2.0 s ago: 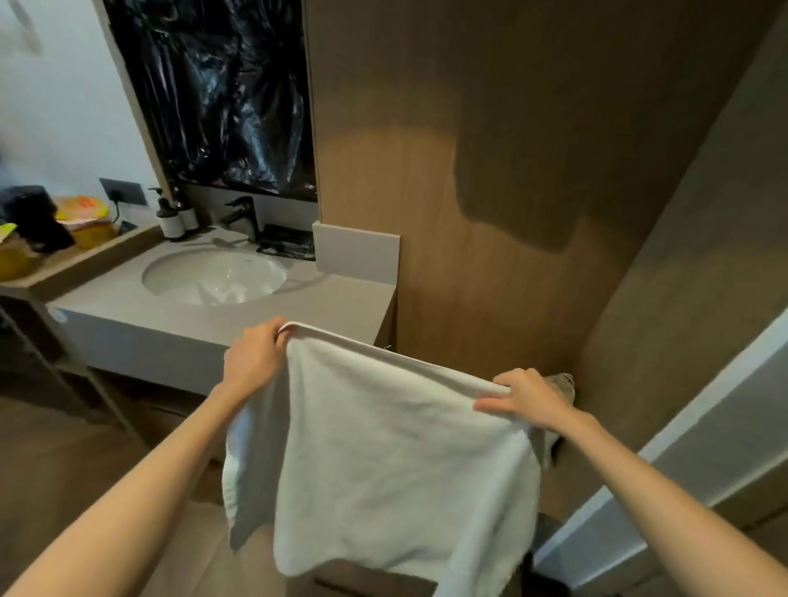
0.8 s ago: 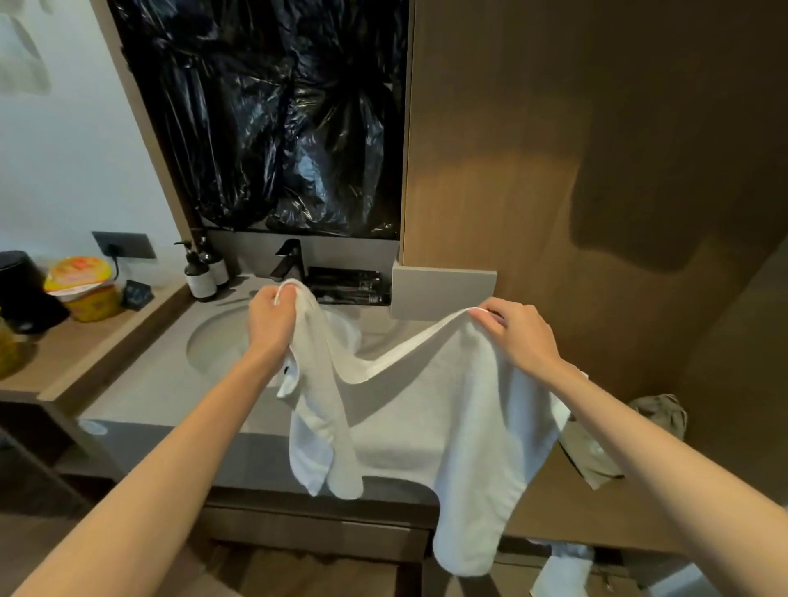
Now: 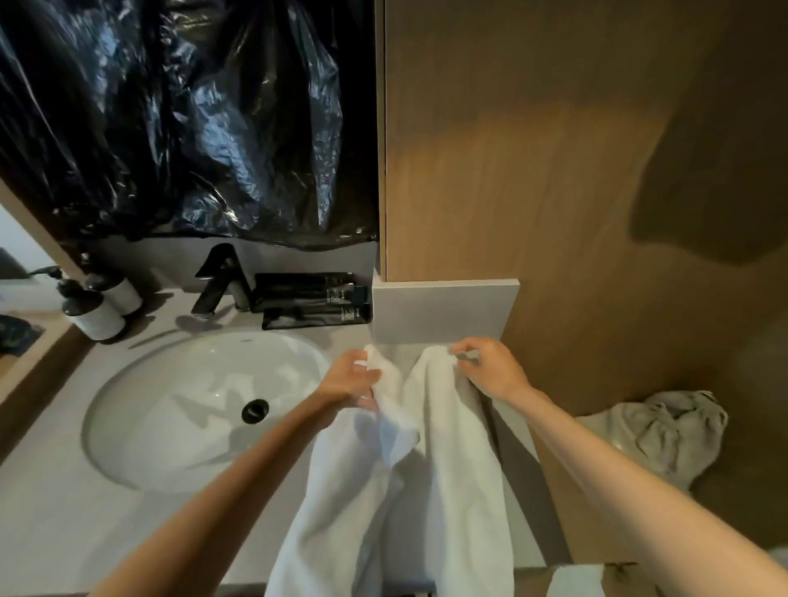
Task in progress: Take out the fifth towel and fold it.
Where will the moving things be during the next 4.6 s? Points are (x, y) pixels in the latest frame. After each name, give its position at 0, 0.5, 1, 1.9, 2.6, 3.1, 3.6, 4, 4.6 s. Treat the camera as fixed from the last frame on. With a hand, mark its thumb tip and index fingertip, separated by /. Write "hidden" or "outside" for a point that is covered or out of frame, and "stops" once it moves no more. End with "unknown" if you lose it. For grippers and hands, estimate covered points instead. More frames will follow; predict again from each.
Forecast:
white towel: (400, 474) (412, 493) (412, 495) (405, 480) (383, 484) (381, 502) (381, 524) (496, 583) outside
left hand: (379, 370)/(376, 360) (429, 468)/(421, 397) (417, 419)/(408, 413) (402, 396)/(383, 413) (398, 377)/(406, 379) (381, 419)/(423, 383) (414, 417)/(429, 396) (468, 554)/(451, 530) (458, 596)/(475, 579)
right hand: (457, 361)/(450, 354) (468, 424)/(489, 404) (468, 427)/(484, 432) (482, 377)/(486, 387) (410, 363)/(407, 372) (426, 388)/(415, 369) (493, 393)/(478, 372) (659, 431)/(640, 404) outside

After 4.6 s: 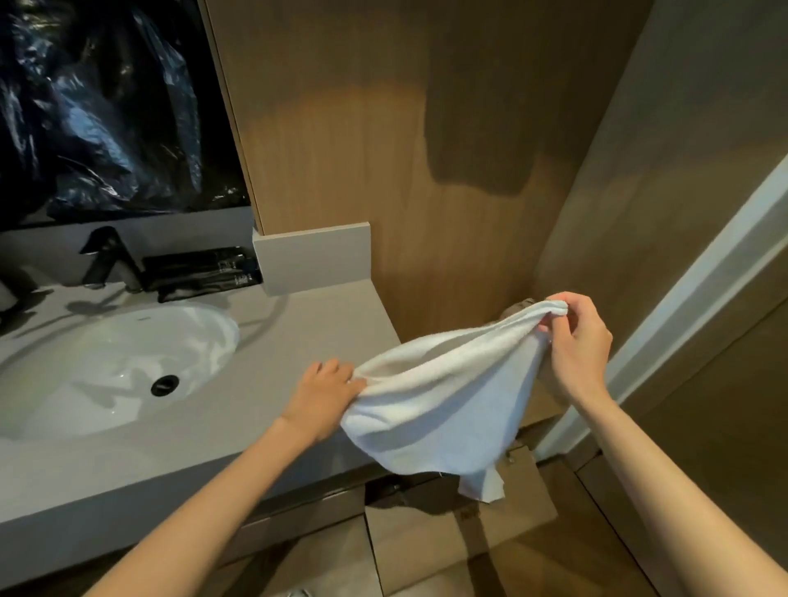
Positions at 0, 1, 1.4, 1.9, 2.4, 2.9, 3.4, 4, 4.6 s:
white towel: (453, 396) (311, 411) (299, 374) (305, 359) (298, 358) (299, 361) (305, 365) stops
left hand: (337, 415)/(346, 398) (186, 343)/(181, 349) (203, 300)/(205, 299) (217, 300)/(219, 293) (283, 314)/(287, 303) (343, 385)/(340, 362) (340, 390)/(338, 377) (330, 381)/(330, 359) (317, 374)/(329, 366)
right hand: (557, 306)/(546, 298) (400, 307)/(397, 301) (370, 281)/(372, 282) (364, 284)/(367, 274) (368, 298)/(364, 292) (402, 390)/(411, 377) (423, 407)/(423, 383) (364, 366)/(367, 359) (333, 393)/(352, 381)

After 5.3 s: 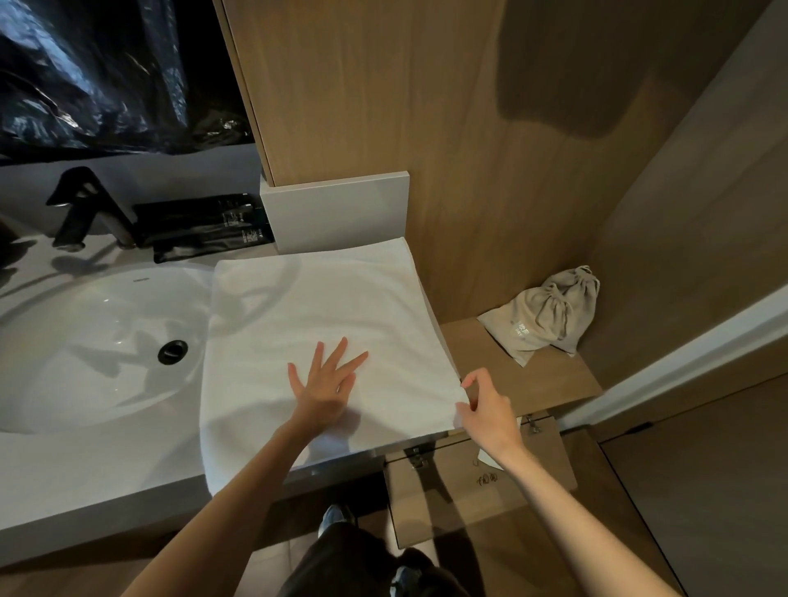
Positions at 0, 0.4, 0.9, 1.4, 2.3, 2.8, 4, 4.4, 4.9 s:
white towel: (323, 347) (331, 349) (331, 349) (331, 349) (331, 349) (331, 349) (331, 349) (336, 351) (355, 372)
left hand: (350, 371)/(365, 349) (329, 358)/(325, 332) (325, 351)/(319, 319) (312, 303)/(310, 288) (318, 292)/(312, 271) (293, 283)/(282, 259) (249, 386)/(252, 368) (234, 326)/(220, 304) (267, 313)/(270, 284)
right hand: (463, 409)/(463, 386) (388, 376)/(375, 350) (375, 322)/(375, 298) (342, 290)/(337, 265) (359, 270)/(358, 242) (359, 274)/(360, 249) (405, 339)/(394, 327) (362, 331)/(353, 310) (381, 353)/(391, 344)

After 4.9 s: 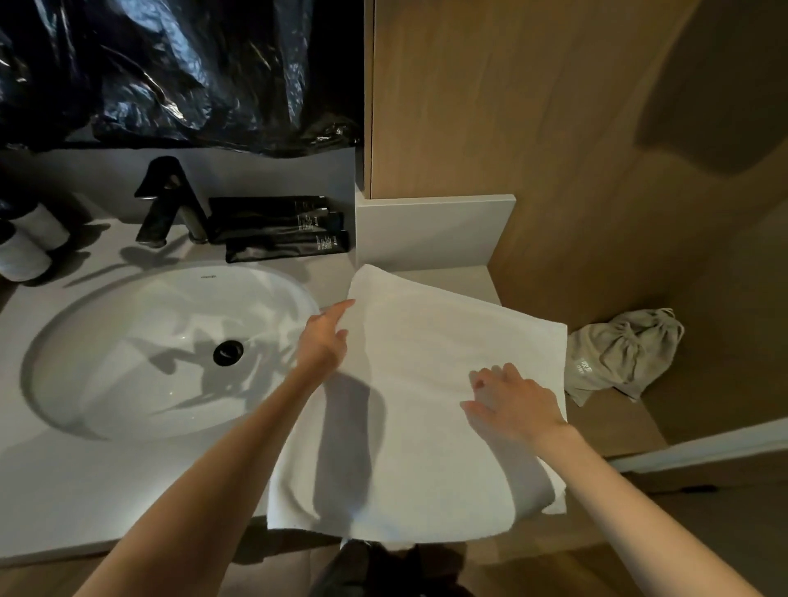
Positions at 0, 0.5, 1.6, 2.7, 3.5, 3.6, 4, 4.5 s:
white towel: (425, 406) (426, 403) (428, 326) (424, 386) (420, 380) (419, 379) (428, 376) (418, 384)
left hand: (341, 333)/(347, 301) (313, 412)/(290, 393) (291, 205)/(272, 223) (251, 428)/(254, 437) (312, 365)/(300, 406) (317, 391)/(310, 408) (313, 384)/(308, 374) (306, 361)/(287, 366)
right hand: (469, 398)/(478, 388) (396, 335)/(366, 321) (551, 161)/(543, 150) (549, 397)/(574, 416) (533, 359)/(545, 379) (544, 366)/(552, 393) (556, 382)/(550, 388) (534, 391)/(537, 358)

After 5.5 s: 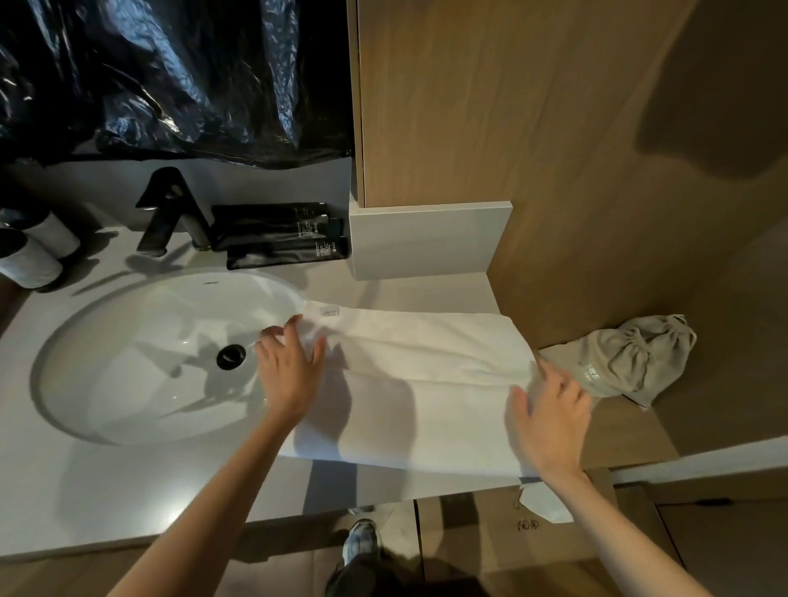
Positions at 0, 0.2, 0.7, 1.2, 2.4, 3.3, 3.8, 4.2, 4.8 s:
left hand: (320, 340)/(294, 321) (309, 376)/(282, 373) (278, 406)/(268, 415) (307, 404)/(285, 371) (388, 360)/(378, 326) (363, 430)/(361, 384) (318, 434)/(280, 395) (285, 414)/(276, 414) (295, 421)/(298, 420)
right hand: (517, 387)/(544, 367) (547, 397)/(567, 414) (539, 386)/(544, 397) (479, 407)/(466, 373) (407, 361)/(411, 326) (446, 441)/(432, 397) (479, 441)/(475, 399) (516, 403)/(522, 395) (541, 406)/(542, 406)

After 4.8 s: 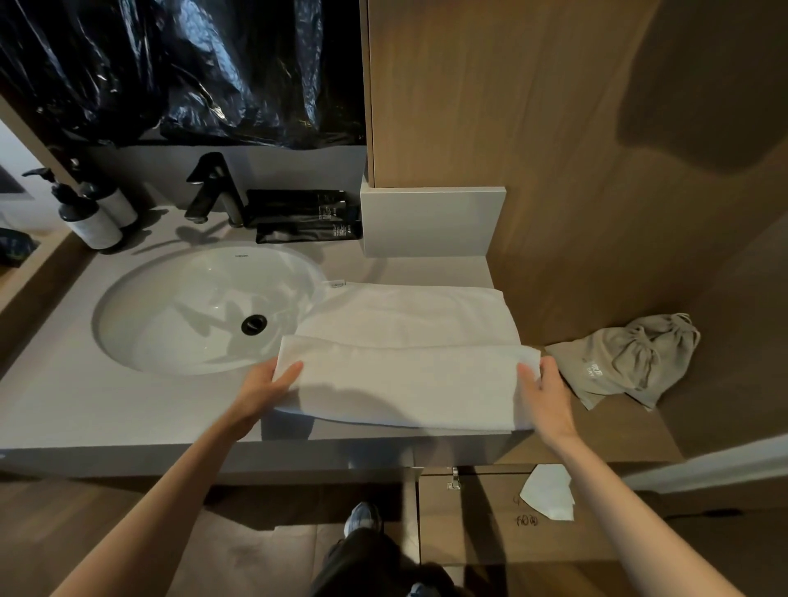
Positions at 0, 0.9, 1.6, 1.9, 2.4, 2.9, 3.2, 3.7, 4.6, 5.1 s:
left hand: (302, 362)/(305, 364) (285, 367)/(276, 363) (354, 400)/(351, 361) (357, 446)/(350, 375) (310, 425)/(331, 394) (293, 344)/(285, 350) (298, 318)/(292, 326) (300, 317)/(292, 333) (397, 335)/(393, 312) (352, 348)/(348, 316)
right hand: (520, 364)/(522, 366) (521, 380)/(534, 362) (442, 413)/(447, 366) (463, 451)/(457, 379) (502, 417)/(483, 395) (522, 340)/(540, 345) (504, 315)/(526, 324) (506, 326)/(516, 332) (396, 343)/(401, 310) (458, 340)/(469, 311)

